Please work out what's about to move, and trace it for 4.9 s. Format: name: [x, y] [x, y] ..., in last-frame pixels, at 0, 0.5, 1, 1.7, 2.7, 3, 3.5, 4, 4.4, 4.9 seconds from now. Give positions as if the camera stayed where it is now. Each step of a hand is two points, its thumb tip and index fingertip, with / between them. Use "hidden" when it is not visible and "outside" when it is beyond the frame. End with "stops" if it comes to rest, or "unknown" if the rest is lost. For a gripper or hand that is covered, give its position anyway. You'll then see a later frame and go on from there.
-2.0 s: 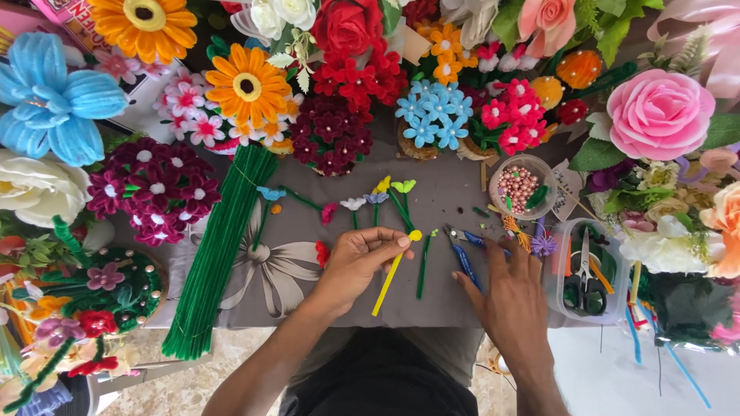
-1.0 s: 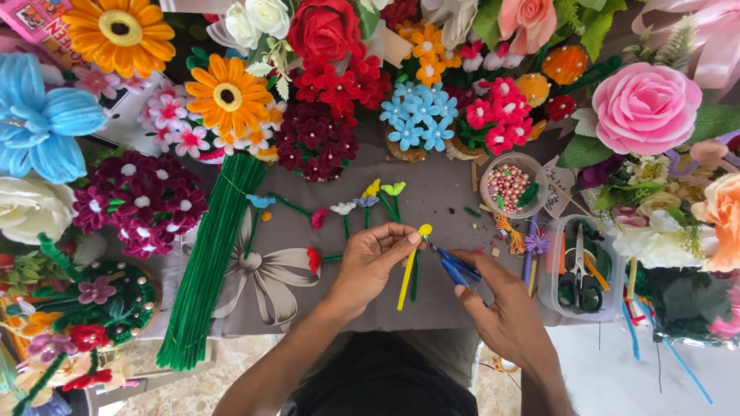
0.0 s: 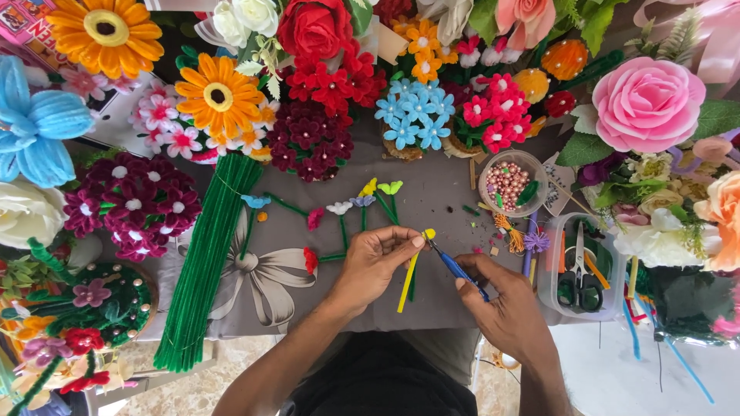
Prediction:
blue-handled wire cutters: [453, 266] [462, 271] [459, 263] [472, 238] stops
yellow pipe cleaner: [409, 275] [418, 283] [412, 284] [431, 280] [595, 283] [643, 285] [636, 295] stops
small yellow pipe cleaner coil: [430, 233] [439, 243] [436, 237] [436, 237] [436, 237] [436, 237] [435, 235] [425, 246] [402, 253] [391, 249]
left hand: [422, 240]/[427, 241] [432, 248]/[435, 250] [419, 246]/[422, 249] [436, 243]/[439, 243] [492, 289]/[494, 284] [439, 276]/[440, 272] [407, 270]/[403, 260] [416, 265]/[415, 251] [401, 258]/[403, 254] [386, 251]/[389, 252]
right hand: [461, 279]/[451, 267] [455, 273]/[468, 292] [455, 276]/[474, 252] [456, 252]/[494, 232] [570, 332]/[567, 318] [656, 308]/[666, 314] [443, 243]/[438, 232] [429, 250]/[427, 245] [408, 259]/[403, 248] [394, 257]/[389, 244]

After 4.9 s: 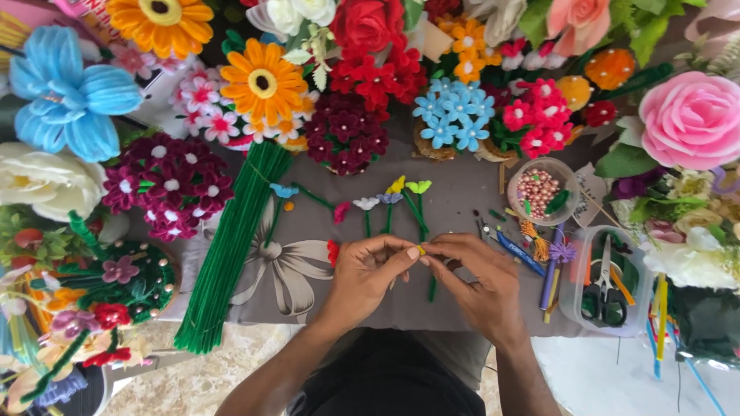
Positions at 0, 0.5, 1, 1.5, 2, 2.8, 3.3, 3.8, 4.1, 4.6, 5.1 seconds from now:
small yellow pipe cleaner coil: [421, 250] [386, 253] [366, 263] [357, 267] [321, 257] [293, 217] [283, 216] stops
red pipe cleaner flower with green stem: [333, 252] [333, 252] [333, 252] [333, 252] [333, 252] [335, 253] [348, 246] [352, 257] [346, 258] [315, 250] [311, 253]
left hand: [417, 252]/[419, 253] [379, 256]/[388, 259] [359, 265]/[367, 267] [353, 270]/[360, 270] [317, 261]/[321, 260] [288, 224]/[290, 214] [308, 232]/[310, 225] [349, 271]/[351, 260] [341, 270]/[343, 261] [315, 264]/[315, 252] [307, 267]/[308, 251]
right hand: [427, 259]/[424, 245] [389, 265]/[387, 251] [365, 276]/[365, 263] [357, 280]/[355, 267] [358, 298]/[359, 287] [354, 257]/[355, 251] [360, 260]/[358, 257] [355, 277]/[354, 276] [344, 278]/[342, 274] [323, 283]/[321, 276] [325, 284]/[326, 277]

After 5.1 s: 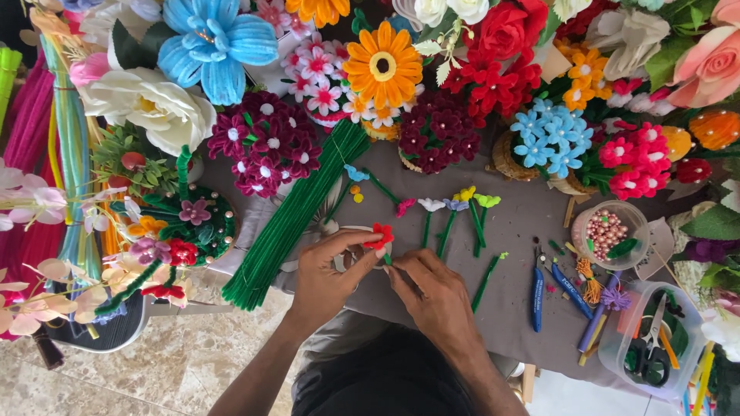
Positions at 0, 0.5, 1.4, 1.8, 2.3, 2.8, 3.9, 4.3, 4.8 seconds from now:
red pipe cleaner flower with green stem: [380, 240] [379, 241] [383, 243] [384, 245] [358, 226] [350, 217] stops
white pipe cleaner flower with green stem: [430, 208] [430, 208] [430, 208] [430, 208] [430, 208] [425, 208] [355, 228] [368, 231] [429, 241]
magenta pipe cleaner flower with green stem: [402, 206] [402, 206] [402, 206] [402, 206] [402, 206] [402, 206] [398, 209] [410, 233] [529, 266]
left hand: [382, 252]/[387, 237] [379, 251]/[381, 240] [387, 253]/[385, 240] [388, 255]/[387, 245] [361, 236]/[362, 227] [351, 219]/[357, 207] [363, 238]/[355, 241] [378, 245]/[371, 244] [430, 251]/[433, 239]
right hand: [389, 273]/[391, 267] [387, 274]/[389, 268] [385, 255]/[382, 253] [389, 257]/[382, 258] [423, 235]/[431, 234] [429, 239]/[431, 249] [410, 222]/[406, 206] [417, 241]/[409, 230] [550, 260]/[538, 253]

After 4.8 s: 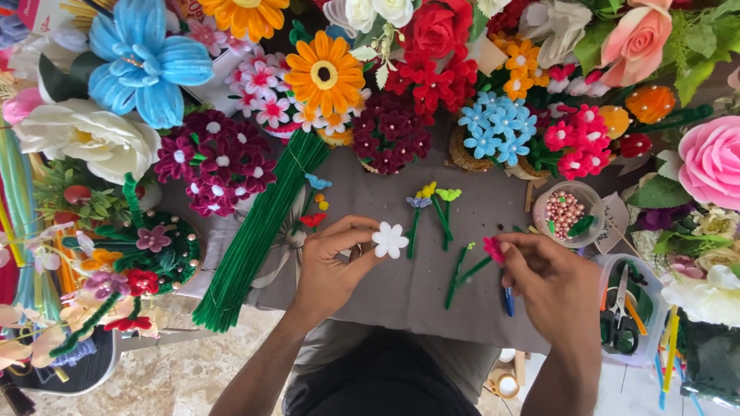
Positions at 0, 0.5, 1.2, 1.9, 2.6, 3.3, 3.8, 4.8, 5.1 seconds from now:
white pipe cleaner flower with green stem: [390, 240] [385, 223] [389, 223] [399, 231] [390, 233] [416, 233] [416, 235] [388, 235] [391, 233]
magenta pipe cleaner flower with green stem: [490, 253] [464, 218] stops
lavender pipe cleaner flower with green stem: [419, 206] [419, 206] [419, 206] [419, 206] [408, 209] [443, 236] [440, 237] [413, 214] [411, 216]
left hand: [390, 250]/[392, 238] [390, 238]/[386, 238] [393, 236]/[383, 241] [395, 247]/[393, 242] [391, 248]/[382, 256] [416, 241]/[416, 231] [413, 245]/[415, 233] [391, 238]/[391, 240] [397, 243]/[391, 243]
right hand: [506, 245]/[496, 240] [491, 201]/[494, 196] [406, 243]/[405, 241] [549, 292]/[556, 279] [411, 240]/[417, 249] [445, 247]/[437, 245] [435, 248]/[434, 262] [419, 247]/[418, 250] [422, 246]/[423, 246]

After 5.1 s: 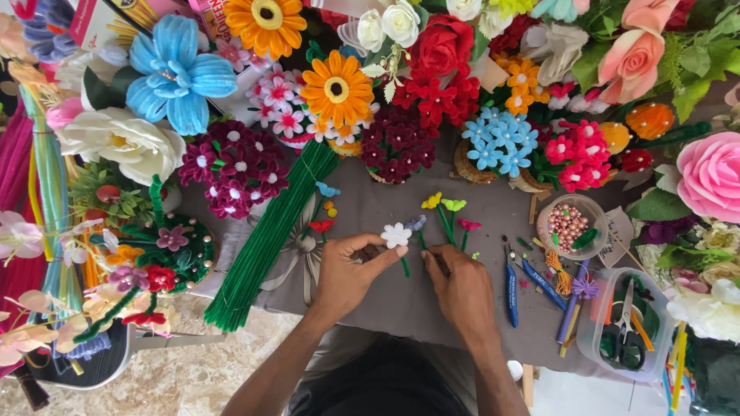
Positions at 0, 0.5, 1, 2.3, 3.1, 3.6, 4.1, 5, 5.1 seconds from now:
white pipe cleaner flower with green stem: [397, 237] [401, 246] [391, 255] [389, 253] [382, 264] [380, 251] [380, 249] [396, 255] [398, 256]
left hand: [403, 249]/[397, 249] [409, 260]/[408, 262] [397, 270]/[384, 281] [393, 270]/[391, 263] [390, 278]/[383, 282] [387, 260]/[382, 262] [389, 258]/[383, 259] [403, 265]/[400, 265] [408, 265]/[404, 273]
right hand: [427, 254]/[429, 254] [409, 274]/[406, 269] [400, 286]/[389, 294] [392, 285]/[390, 275] [391, 303]/[384, 286] [405, 298]/[395, 296] [415, 307]/[404, 305] [428, 318]/[421, 330] [427, 320]/[424, 337]

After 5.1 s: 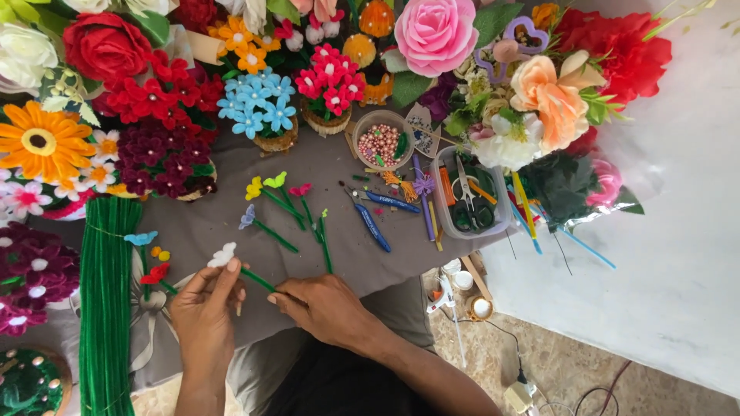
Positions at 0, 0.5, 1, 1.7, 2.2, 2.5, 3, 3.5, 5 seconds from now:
white pipe cleaner flower with green stem: [225, 258] [236, 253] [244, 247] [240, 245] [239, 240] [241, 233] stops
pinkish-red pipe cleaner: hidden hidden hidden [530, 207] [507, 228] [326, 252] [268, 226] [247, 227] [243, 235]
left hand: [234, 260]/[239, 269] [245, 257]/[242, 259] [253, 250]/[250, 253] [247, 250]/[244, 252] [239, 249]/[233, 245] [245, 260]/[242, 257] [255, 241]/[273, 241] [250, 228]/[254, 219] [250, 224]/[248, 211]
right hand: [273, 297]/[286, 313] [549, 240]/[547, 233] [538, 218]/[542, 220] [530, 198]/[529, 208] [510, 222]/[517, 217] [330, 245]/[333, 246] [279, 231]/[277, 216] [280, 226]/[278, 222] [272, 214]/[270, 206]

